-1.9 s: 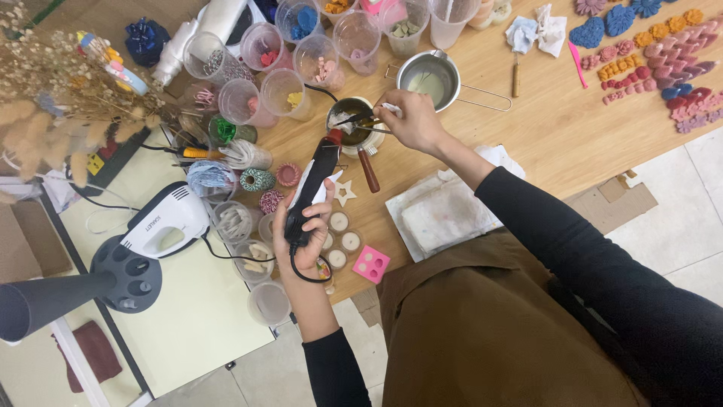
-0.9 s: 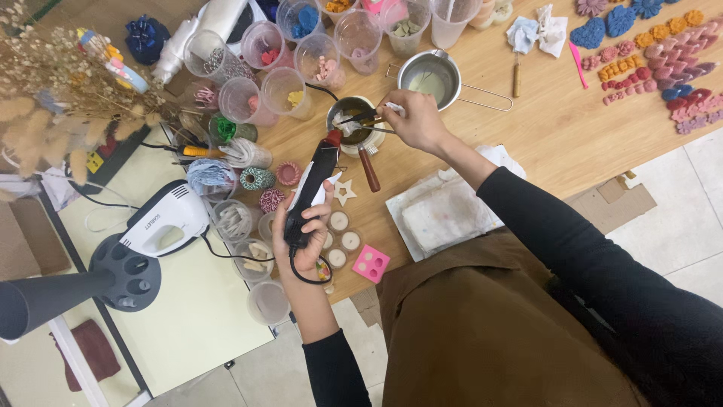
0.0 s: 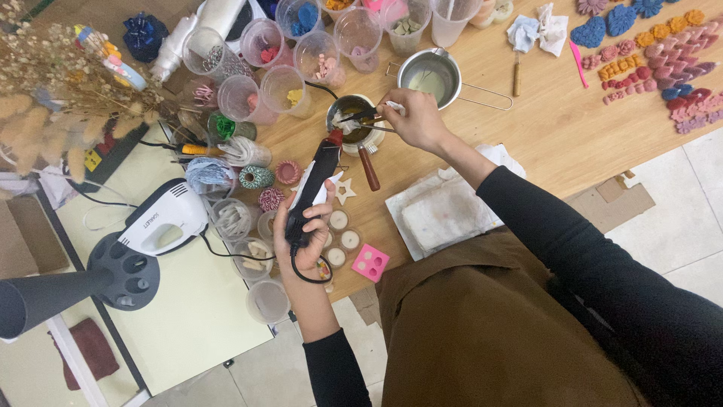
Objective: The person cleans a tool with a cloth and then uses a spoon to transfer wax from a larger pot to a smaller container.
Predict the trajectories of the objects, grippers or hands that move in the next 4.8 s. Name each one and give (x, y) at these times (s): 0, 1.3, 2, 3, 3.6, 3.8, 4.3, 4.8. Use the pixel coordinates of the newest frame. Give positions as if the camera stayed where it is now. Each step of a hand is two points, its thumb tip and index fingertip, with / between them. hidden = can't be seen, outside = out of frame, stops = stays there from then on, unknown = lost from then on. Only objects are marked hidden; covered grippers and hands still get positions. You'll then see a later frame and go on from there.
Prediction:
black and white heat gun: (314, 187) (322, 187) (317, 189) (307, 184) (307, 183) (307, 184) (313, 188) (336, 189)
left hand: (289, 196)/(321, 175) (301, 195)/(330, 179) (293, 196)/(327, 180) (282, 193)/(312, 173) (282, 195)/(312, 173) (282, 194)/(312, 174) (290, 197)/(321, 176) (315, 197)/(344, 181)

